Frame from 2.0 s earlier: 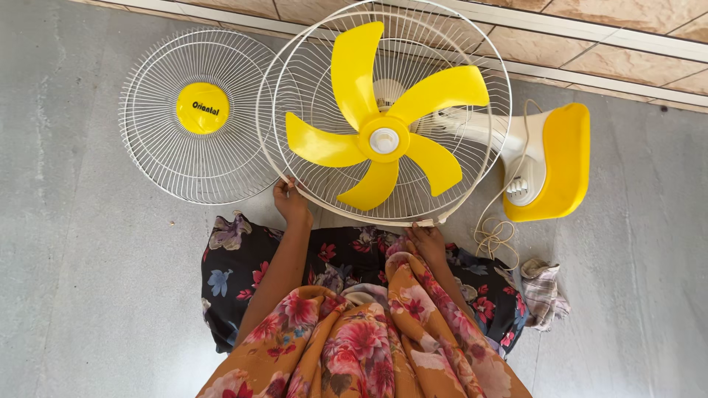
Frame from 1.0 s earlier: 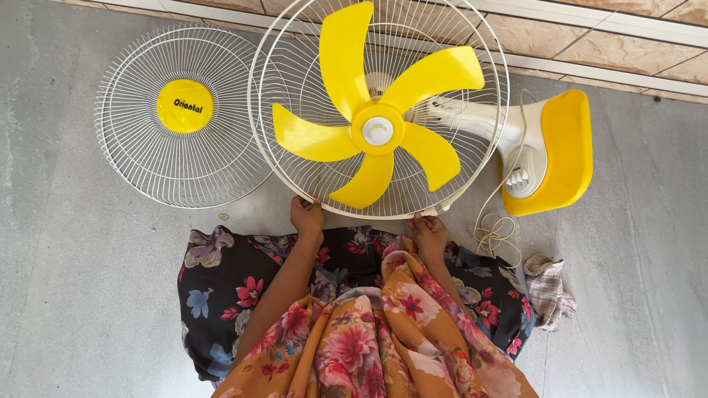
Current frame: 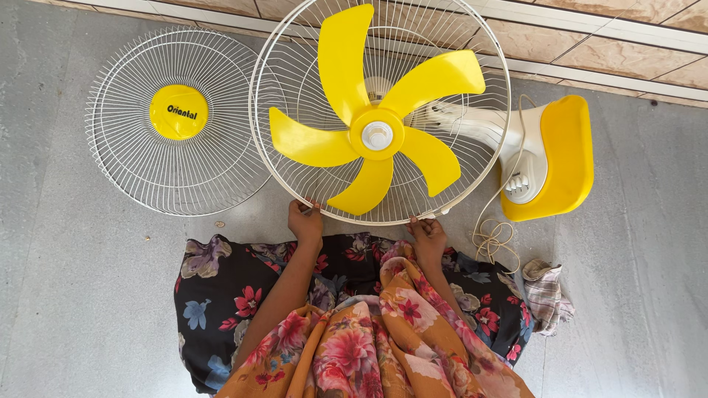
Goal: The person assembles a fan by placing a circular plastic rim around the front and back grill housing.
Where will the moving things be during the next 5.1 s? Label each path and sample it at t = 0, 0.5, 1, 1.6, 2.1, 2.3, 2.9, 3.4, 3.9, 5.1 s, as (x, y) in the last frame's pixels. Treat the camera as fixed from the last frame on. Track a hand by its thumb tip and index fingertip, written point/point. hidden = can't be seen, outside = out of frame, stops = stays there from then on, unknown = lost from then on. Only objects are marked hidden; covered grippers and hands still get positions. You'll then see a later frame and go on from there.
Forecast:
white circular plastic rim: (379, 107) (380, 107) (379, 105) (377, 116) (373, 112) (369, 114) (363, 116) (365, 118) (366, 118) (353, 110)
left hand: (318, 205)/(310, 200) (318, 204)/(309, 199) (301, 198)/(292, 186) (259, 139)/(254, 128) (246, 111)/(243, 99) (238, 94)/(240, 76) (237, 95)/(236, 76) stops
right hand: (414, 219)/(416, 219) (415, 217)/(418, 215) (415, 218)/(447, 201) (433, 204)/(458, 196) (473, 174)/(479, 170) (490, 147)/(497, 142) (497, 98)/(501, 100) (494, 102)/(501, 106) (485, 75)/(495, 83) outside

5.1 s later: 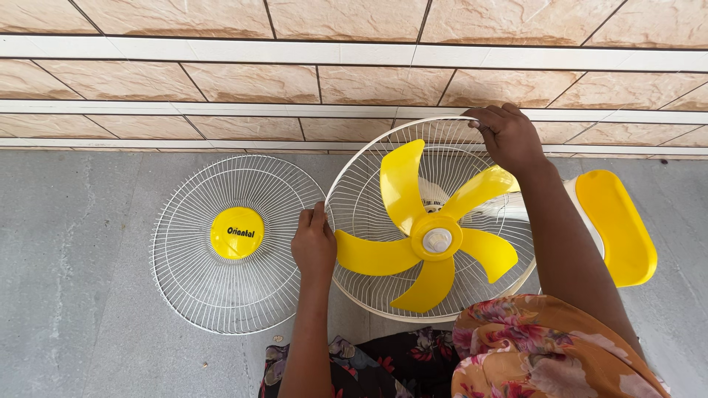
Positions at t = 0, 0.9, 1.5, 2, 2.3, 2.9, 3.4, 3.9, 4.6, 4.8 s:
right hand: (478, 125)/(468, 114) (483, 127)/(497, 120) (494, 128)/(491, 121) (529, 150)/(527, 137) (538, 160)/(536, 149) (544, 168)/(539, 151) (547, 169)/(539, 154) (542, 169)/(534, 158) (548, 191)/(552, 188) (564, 205)/(548, 199)

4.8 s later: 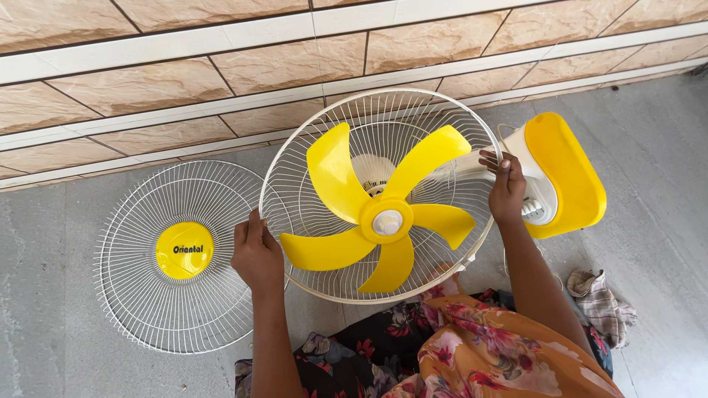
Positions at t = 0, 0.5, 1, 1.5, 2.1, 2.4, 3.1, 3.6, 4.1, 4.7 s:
white circular plastic rim: (379, 196) (380, 194) (382, 192) (384, 188) (386, 180) (382, 179) (388, 176) (373, 181) (375, 182) (382, 180)
left hand: (262, 224)/(258, 210) (262, 223)/(257, 208) (264, 222)/(260, 210) (267, 225)/(264, 213) (275, 235)/(268, 222) (291, 258)/(281, 246) (348, 293)/(343, 292) (348, 287)/(345, 284) (348, 286)/(344, 283) (348, 279)/(347, 277)
right hand: (506, 160)/(492, 156) (510, 161)/(487, 160) (514, 174)/(488, 167) (500, 218)/(480, 209) (503, 247)/(498, 236) (450, 276)/(445, 274) (431, 274)/(428, 275) (433, 274)/(428, 280) outside/(501, 391) outside

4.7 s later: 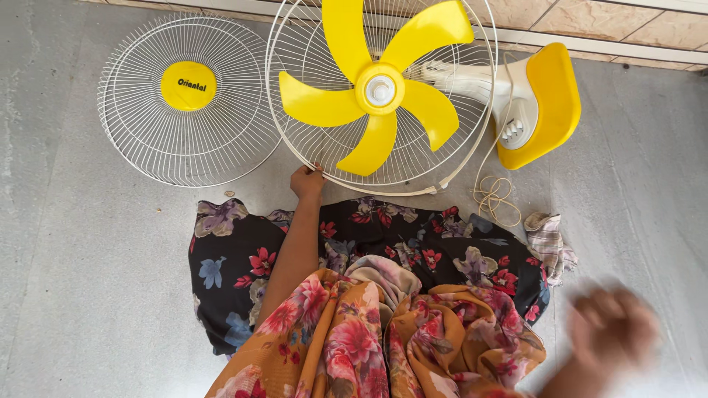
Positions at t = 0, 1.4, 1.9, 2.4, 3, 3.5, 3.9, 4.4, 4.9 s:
white circular plastic rim: (381, 77) (380, 70) (379, 71) (376, 72) (375, 70) (372, 63) (374, 63) (373, 53) (374, 56)
left hand: (320, 167)/(320, 166) (317, 166)/(318, 166) (315, 166)/(313, 162) (314, 166)/(300, 154) (296, 156)/(295, 152) (274, 127)/(273, 131) (271, 118)/(269, 115) (262, 102)/(259, 96) (264, 102)/(261, 97)
right hand: (654, 331)/(631, 318) (399, 184)/(402, 184) (400, 182)/(402, 183) (416, 178)/(420, 171) (433, 174)/(444, 168) (443, 167)/(438, 165) (445, 169)/(441, 165) (447, 167)/(447, 161) (441, 153)/(451, 151)

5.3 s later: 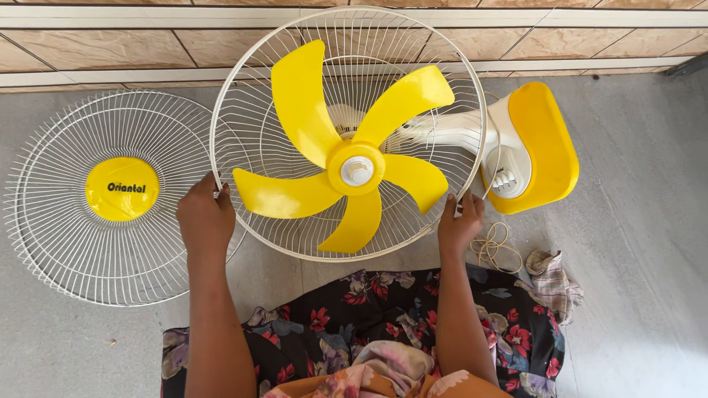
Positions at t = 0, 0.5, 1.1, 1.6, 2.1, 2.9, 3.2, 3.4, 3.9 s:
white circular plastic rim: (348, 134) (352, 138) (350, 146) (345, 148) (344, 149) stops
right hand: (452, 198)/(464, 187) (476, 161)/(481, 152) (474, 112)/(478, 104) (454, 61)/(454, 53) (429, 31)/(429, 36) (373, 16)/(381, 16) (370, 17)/(378, 20) (372, 18)/(381, 20) (371, 25)/(380, 28)

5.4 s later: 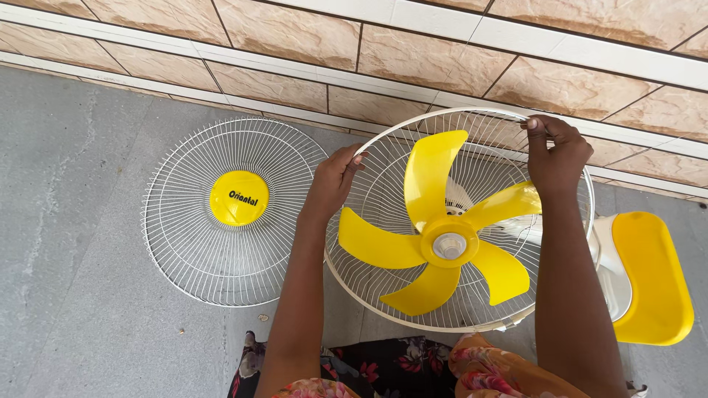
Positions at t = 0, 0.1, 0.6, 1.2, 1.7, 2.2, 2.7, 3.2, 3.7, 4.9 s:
white circular plastic rim: (459, 219) (461, 219) (465, 221) (468, 221) (471, 222) (469, 222) (468, 224) (474, 214) (437, 253) (459, 227)
left hand: (361, 158)/(364, 147) (362, 159)/(366, 150) (357, 161)/(360, 149) (354, 156)/(363, 148) (356, 159)/(361, 150) (354, 159)/(361, 150) (352, 171)/(359, 160) (352, 206)/(348, 189) (351, 235)/(343, 223) (338, 208)/(340, 192)
right hand: (531, 118)/(530, 119) (531, 118)/(531, 119) (528, 122)/(527, 125) (528, 119)/(528, 124) (529, 120)/(527, 125) (527, 122)/(526, 124) (540, 136)/(538, 122) (576, 173)/(596, 152) (502, 275)/(512, 287) (552, 277)/(568, 272)

